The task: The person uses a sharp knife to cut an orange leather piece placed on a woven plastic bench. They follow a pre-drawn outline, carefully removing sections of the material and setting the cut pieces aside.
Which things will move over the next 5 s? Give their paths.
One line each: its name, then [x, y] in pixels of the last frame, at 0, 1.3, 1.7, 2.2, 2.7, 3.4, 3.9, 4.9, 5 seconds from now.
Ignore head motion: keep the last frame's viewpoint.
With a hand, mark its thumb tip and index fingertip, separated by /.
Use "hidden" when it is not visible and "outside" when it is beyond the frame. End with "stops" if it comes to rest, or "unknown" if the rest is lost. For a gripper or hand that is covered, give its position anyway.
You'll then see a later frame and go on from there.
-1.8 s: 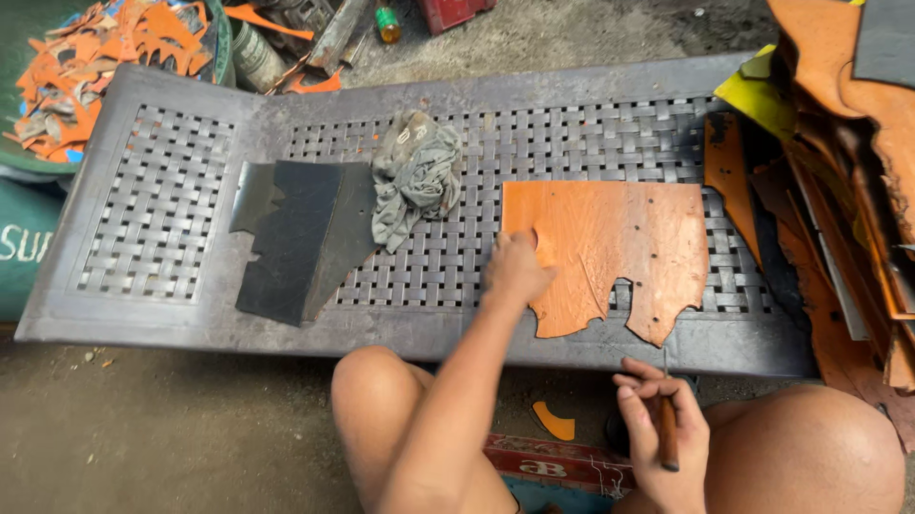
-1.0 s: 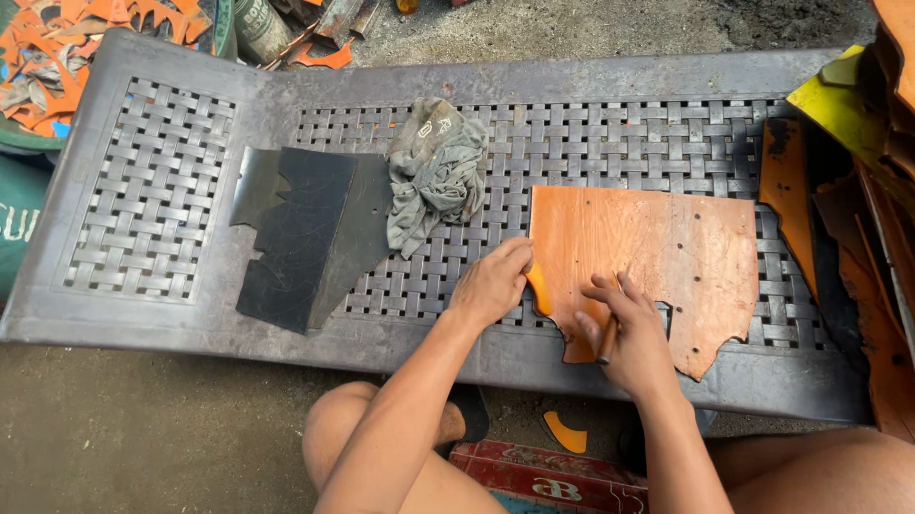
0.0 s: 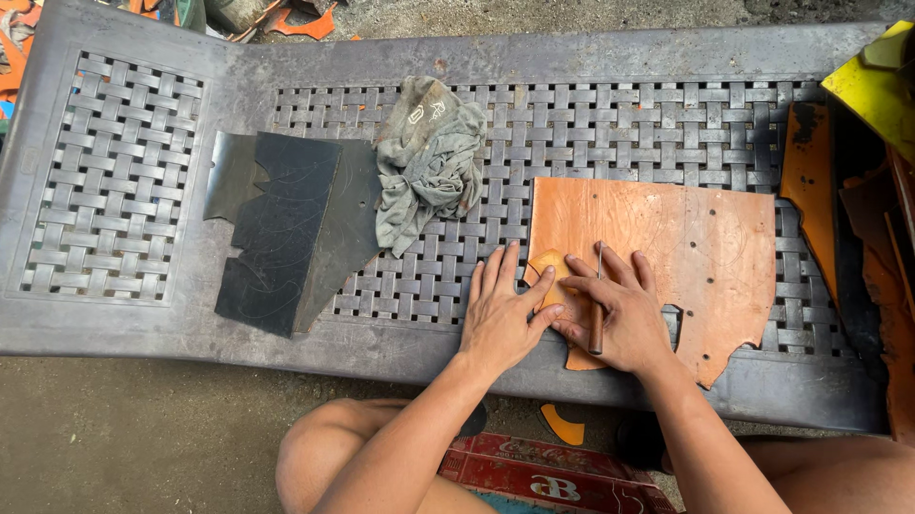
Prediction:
wooden-handled pointed tool: [596, 311] [598, 313] [598, 312] [600, 313] [601, 313] [597, 313] [653, 287] [619, 214] [620, 216]
left hand: [556, 306]/[552, 269] [536, 296]/[544, 273] [541, 298]/[545, 272] [549, 308]/[547, 272] [551, 307]/[550, 275] [548, 308]/[549, 274] [540, 294]/[547, 275] stops
right hand: [557, 324]/[565, 280] [561, 327]/[565, 288] [562, 328]/[565, 289] [562, 329]/[567, 290] [563, 327]/[569, 292] [561, 330]/[569, 293] [616, 258]/[615, 276] [585, 203]/[585, 234] [584, 204]/[584, 234]

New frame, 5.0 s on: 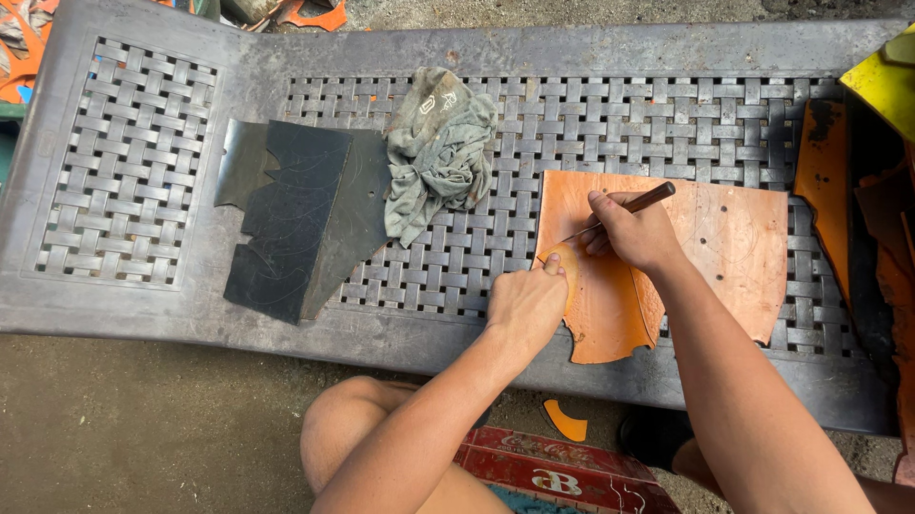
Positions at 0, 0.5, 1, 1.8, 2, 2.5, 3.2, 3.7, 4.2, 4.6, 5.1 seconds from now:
wooden-handled pointed tool: [629, 207] [620, 307] [615, 402] [571, 379] [593, 388] [611, 234] [544, 235] [506, 250] [571, 186] [566, 184] [689, 152]
small curved orange template: [566, 273] [563, 261] hidden hidden hidden hidden [563, 284] [556, 291] [559, 273] [555, 271] [548, 270]
left hand: [549, 283]/[550, 266] [551, 283]/[548, 286] [564, 272]/[562, 279] [584, 285]/[584, 283] [582, 291]/[581, 284] [608, 283]/[598, 276] [599, 293]/[590, 288] [595, 289]/[584, 285] [574, 291]/[564, 284] [570, 292]/[559, 283] [572, 289]/[560, 276]
right hand: [593, 194]/[592, 225] [594, 267]/[600, 303] [588, 359]/[580, 348] [551, 355]/[558, 345] [580, 352]/[585, 344] [565, 240]/[571, 246] [522, 254]/[542, 268] [500, 262]/[519, 259] [543, 195]/[548, 212] [542, 195]/[544, 212] [623, 156]/[636, 184]

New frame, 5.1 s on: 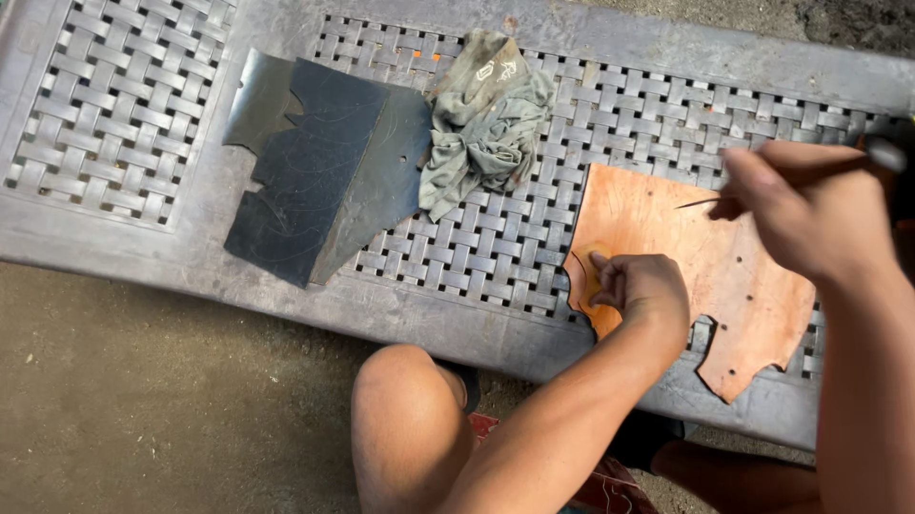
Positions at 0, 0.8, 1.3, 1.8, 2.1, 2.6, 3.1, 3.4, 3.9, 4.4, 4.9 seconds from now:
wooden-handled pointed tool: [801, 176] [816, 412] [703, 388] [674, 360] stops
small curved orange template: [593, 273] [619, 318] [632, 319] [656, 292] stops
left hand: [616, 296]/[604, 281] [575, 316]/[591, 297] [621, 343]/[627, 301] [635, 313]/[655, 280] [636, 311]/[653, 278] [638, 312]/[651, 278] [633, 309]/[651, 277] [610, 302]/[650, 279] stops
right hand: [725, 169]/[725, 200] [795, 376]/[785, 364] [668, 371]/[685, 343] [649, 336]/[658, 319] stops

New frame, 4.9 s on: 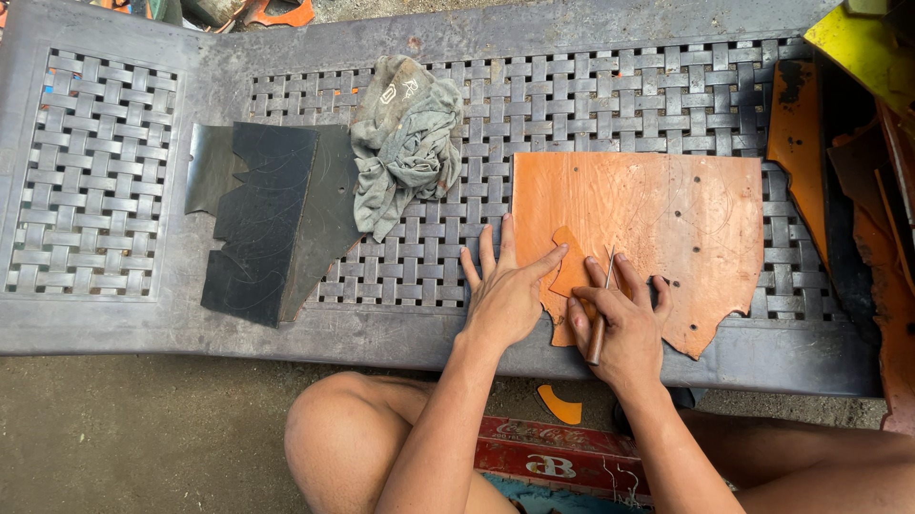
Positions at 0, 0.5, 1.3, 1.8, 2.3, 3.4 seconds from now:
wooden-handled pointed tool: [599, 321] [599, 323] [598, 320] [664, 237] [641, 230] [650, 370]
right hand: [570, 306]/[576, 292] [570, 306]/[577, 293] [571, 310]/[579, 294] [636, 211]/[617, 220] [612, 210]/[593, 226] [616, 326]/[600, 322]

